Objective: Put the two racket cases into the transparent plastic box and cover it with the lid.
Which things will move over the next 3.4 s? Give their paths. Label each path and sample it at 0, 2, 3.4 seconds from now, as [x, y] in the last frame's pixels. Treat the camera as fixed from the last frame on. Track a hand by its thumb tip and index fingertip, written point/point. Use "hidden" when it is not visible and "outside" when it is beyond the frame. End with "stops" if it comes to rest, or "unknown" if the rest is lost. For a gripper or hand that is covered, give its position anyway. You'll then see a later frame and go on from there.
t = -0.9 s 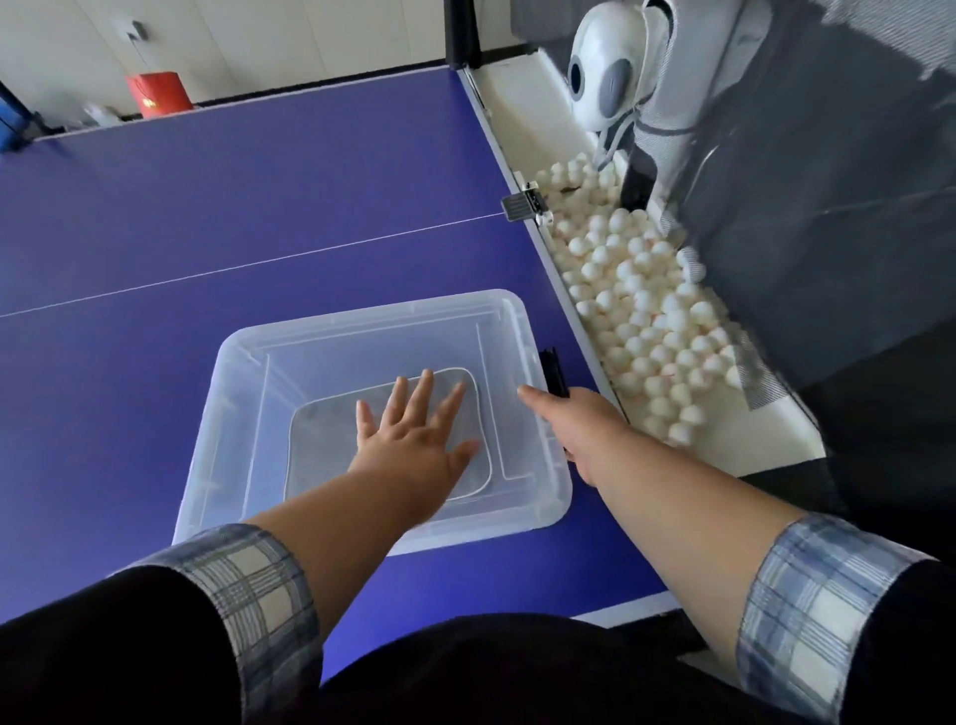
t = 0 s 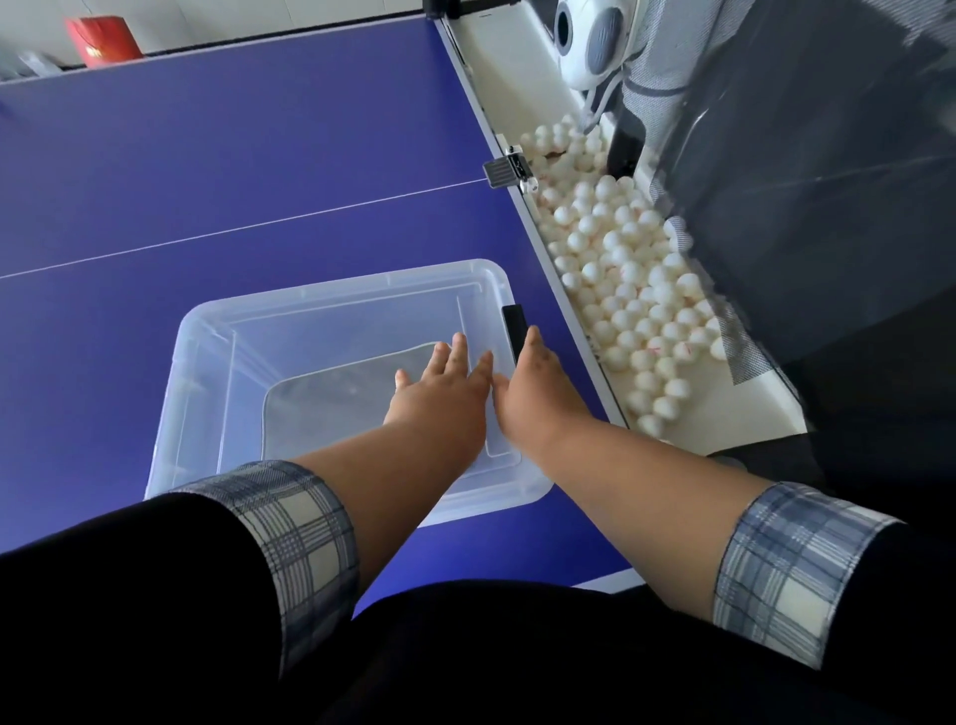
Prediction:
transparent plastic lid: [347, 396] [283, 412] [341, 408]
left hand: [464, 411]/[485, 343] [195, 460]/[161, 389] [161, 357]/[130, 322]
right hand: [496, 372]/[537, 323] [104, 451]/[179, 381] [404, 308]/[436, 249]

